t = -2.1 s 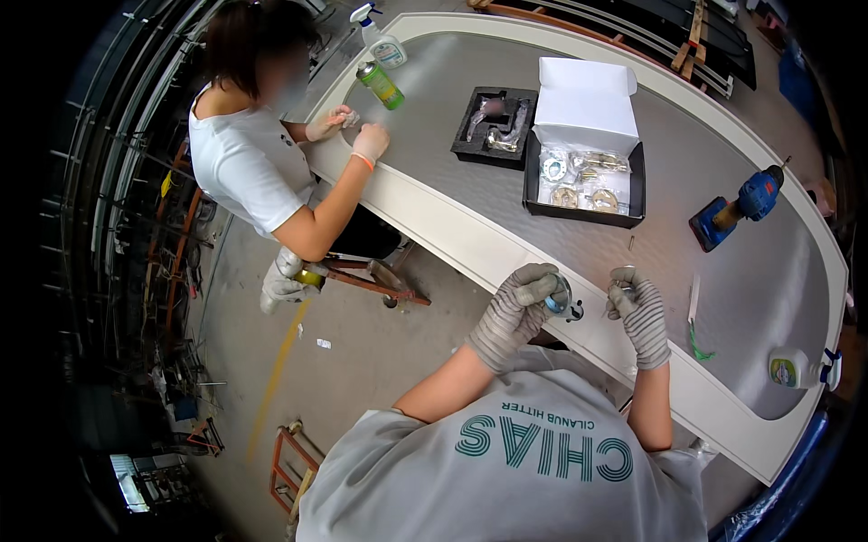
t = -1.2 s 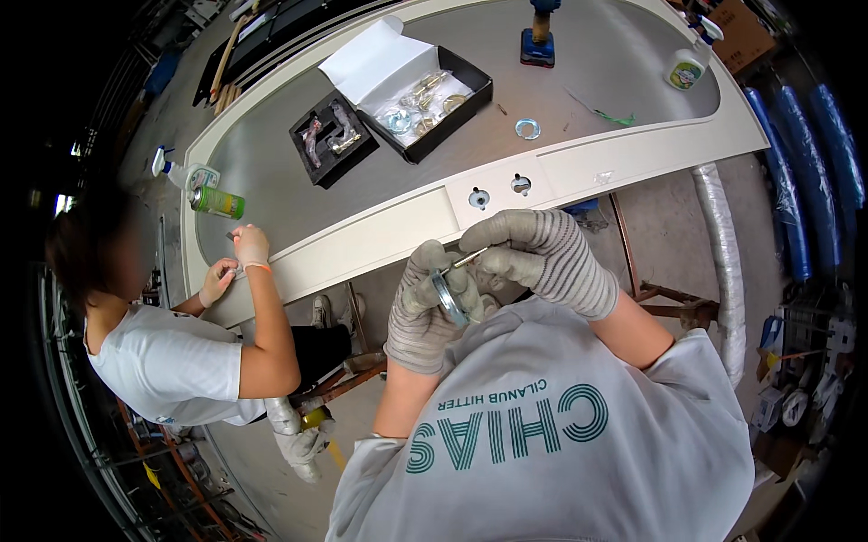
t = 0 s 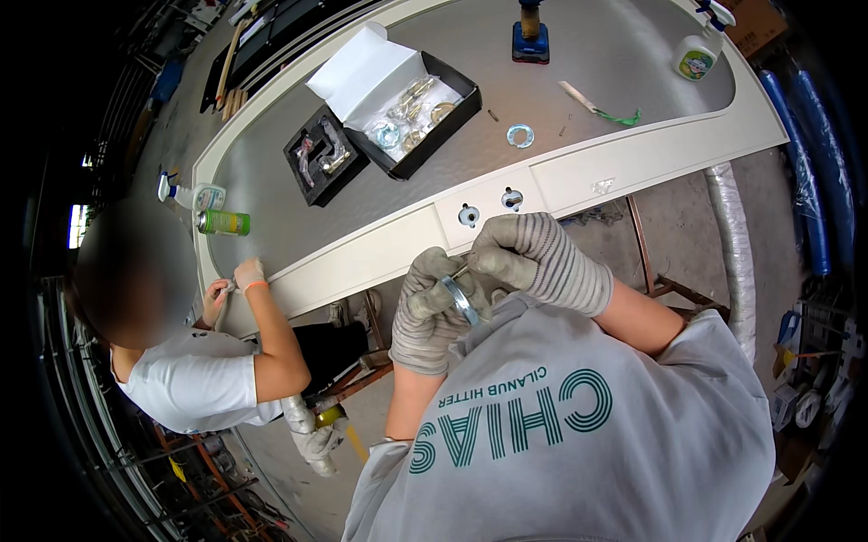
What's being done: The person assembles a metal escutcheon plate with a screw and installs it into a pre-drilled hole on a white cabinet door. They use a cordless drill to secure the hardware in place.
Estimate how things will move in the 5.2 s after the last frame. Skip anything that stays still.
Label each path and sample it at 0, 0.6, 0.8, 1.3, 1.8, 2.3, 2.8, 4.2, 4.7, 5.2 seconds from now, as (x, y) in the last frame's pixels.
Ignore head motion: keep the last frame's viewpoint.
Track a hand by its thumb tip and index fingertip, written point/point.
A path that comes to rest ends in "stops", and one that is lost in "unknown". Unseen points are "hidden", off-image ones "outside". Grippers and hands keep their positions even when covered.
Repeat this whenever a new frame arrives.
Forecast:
brass threaded screw post: (461, 271) (462, 274) (468, 274) (473, 276) (475, 275) (481, 273) (476, 274) (470, 270) stops
left hand: (440, 291)/(449, 274) (438, 294)/(450, 274) (442, 290)/(455, 270) (444, 299)/(462, 263) (440, 303)/(460, 270) (448, 292)/(460, 275) (452, 292)/(464, 275) (440, 294)/(464, 255) (441, 287)/(461, 259) (440, 288)/(452, 271)
right hand: (476, 262)/(478, 266) (480, 271)/(475, 267) (482, 265)/(484, 266) (483, 265)/(487, 268) (484, 270)/(501, 274) (492, 269)/(485, 266) (488, 285)/(496, 267) (486, 278)/(491, 262) (486, 267)/(494, 255) (481, 269)/(493, 253)

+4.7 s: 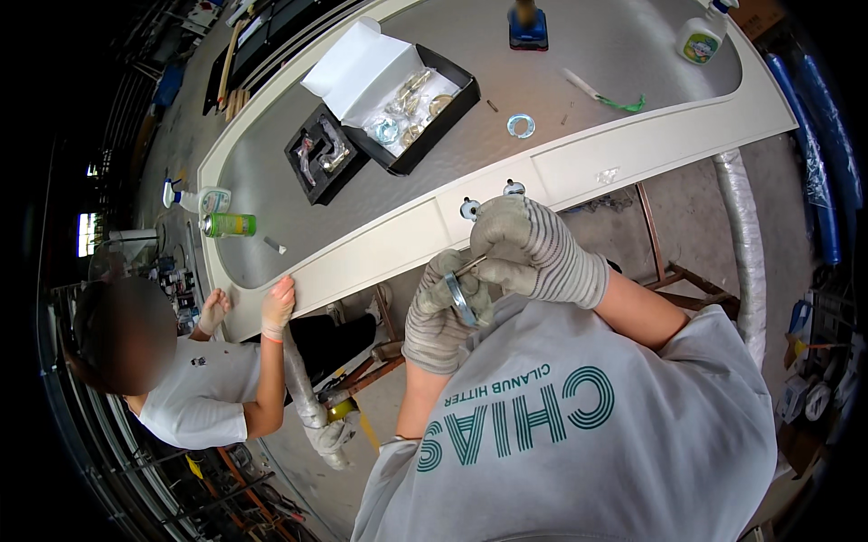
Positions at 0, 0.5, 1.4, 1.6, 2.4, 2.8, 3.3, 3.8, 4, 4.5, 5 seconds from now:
round metal escutcheon plate: (458, 299) (454, 299) (488, 277) (507, 255) (512, 175) (496, 167) (463, 164) (474, 150) (493, 141) (513, 128) (516, 141)
brass threaded screw post: (471, 266) (466, 266) hidden hidden hidden hidden hidden (450, 139) (472, 131) (493, 118) (495, 130)
left hand: (437, 289)/(458, 259) (435, 289)/(448, 272) (473, 264)/(473, 260) (492, 244)/(489, 242) (508, 179)/(494, 172) (486, 164)/(484, 163) (457, 168)/(465, 160) (470, 160)/(461, 156) (491, 151)/(479, 147) (516, 140)/(505, 135) (520, 142)/(511, 137)
right hand: (481, 268)/(490, 254) (477, 269)/(490, 252) (489, 243)/(496, 262) (497, 211)/(510, 240) (571, 114)/(579, 111) (572, 103)/(571, 103) (511, 152)/(513, 147) (494, 173)/(495, 160) (510, 161)/(513, 149) (535, 143)/(538, 133) (532, 147)/(539, 132)

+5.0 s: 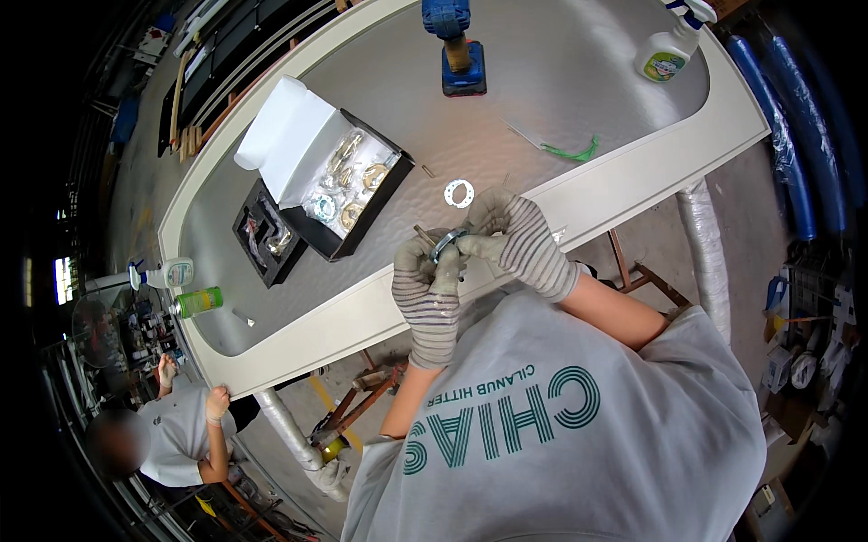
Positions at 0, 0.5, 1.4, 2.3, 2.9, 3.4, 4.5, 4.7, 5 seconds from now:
round metal escutcheon plate: (448, 245) (448, 257) (390, 259) (419, 262) (422, 259) (426, 257) (427, 255) (423, 252) (432, 244)
brass threaded screw post: (425, 236) (432, 244) (397, 242) (423, 240) (430, 239) (434, 238) hidden hidden hidden
brass threaded screw post: (427, 171) (427, 171) (425, 221) (450, 256) (446, 256) (451, 256) hidden hidden hidden
left hand: (452, 247)/(442, 241) (460, 255)/(453, 252) (385, 276)/(398, 258) (419, 279)/(442, 248) (426, 270)/(439, 255) (426, 271)/(446, 252) (435, 261)/(436, 262) (428, 257)/(434, 254) (438, 247)/(441, 247)
right hand: (466, 246)/(473, 226) (479, 256)/(477, 251) (443, 226)/(428, 223) (461, 240)/(449, 249) (453, 233)/(470, 265) (463, 234)/(476, 264) (461, 237)/(466, 239) (454, 245)/(460, 244) (463, 228)/(472, 236)

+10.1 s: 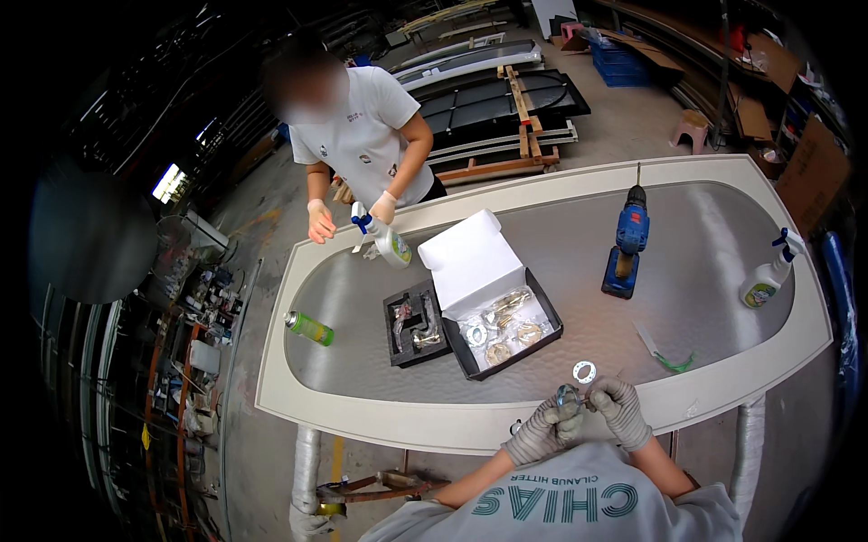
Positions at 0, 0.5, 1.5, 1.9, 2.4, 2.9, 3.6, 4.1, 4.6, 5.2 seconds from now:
left hand: (570, 405)/(571, 407) (572, 405)/(579, 405) (576, 402)/(577, 404) (575, 403)/(578, 403) (578, 402)/(577, 405) (577, 404)/(572, 408) (577, 405)/(590, 402) (578, 405)/(593, 400) (571, 405)/(587, 399) (560, 402)/(582, 401)
right hand: (595, 391)/(592, 405) (593, 394)/(590, 406) (600, 388)/(600, 409) (593, 396)/(596, 397) (606, 388)/(598, 404) (602, 390)/(599, 413) (600, 387)/(598, 408) (599, 388)/(597, 407) (595, 391)/(593, 411) (593, 392)/(572, 400)

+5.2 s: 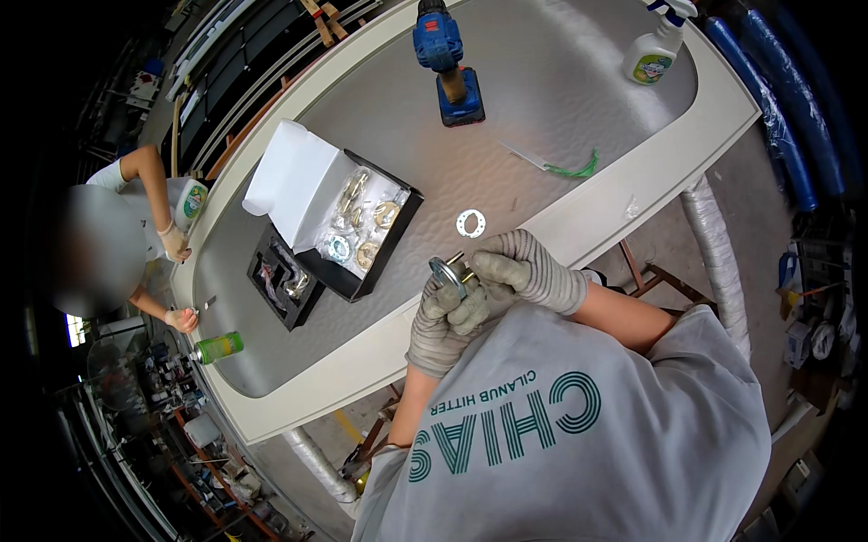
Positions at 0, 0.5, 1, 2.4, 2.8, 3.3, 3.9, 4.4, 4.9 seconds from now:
round metal escutcheon plate: (446, 278) (448, 293) (452, 281) (459, 286) (459, 283) (464, 284) (466, 289) (485, 290) (478, 309)
brass threaded screw post: (454, 257) (456, 267) (458, 261) (467, 267) (466, 264) (470, 263) (458, 265) (476, 267) hidden
brass threaded screw post: (468, 276) (475, 289) (477, 276) (477, 289) (479, 286) (485, 291) hidden hidden hidden
left hand: (440, 291)/(472, 271) (448, 301)/(460, 293) (451, 289)/(488, 270) (454, 297)/(490, 278) (458, 297)/(489, 277) (471, 297)/(482, 286) (476, 301)/(473, 291) (498, 297)/(490, 291) (474, 300)/(483, 301)
right hand: (476, 258)/(458, 278) (498, 233)/(500, 276) (477, 294)/(476, 275) (487, 290)/(493, 284) (489, 281)/(491, 287) (491, 281)/(489, 295) (481, 268)/(495, 295) (491, 261)/(508, 285) (475, 268)/(484, 283)

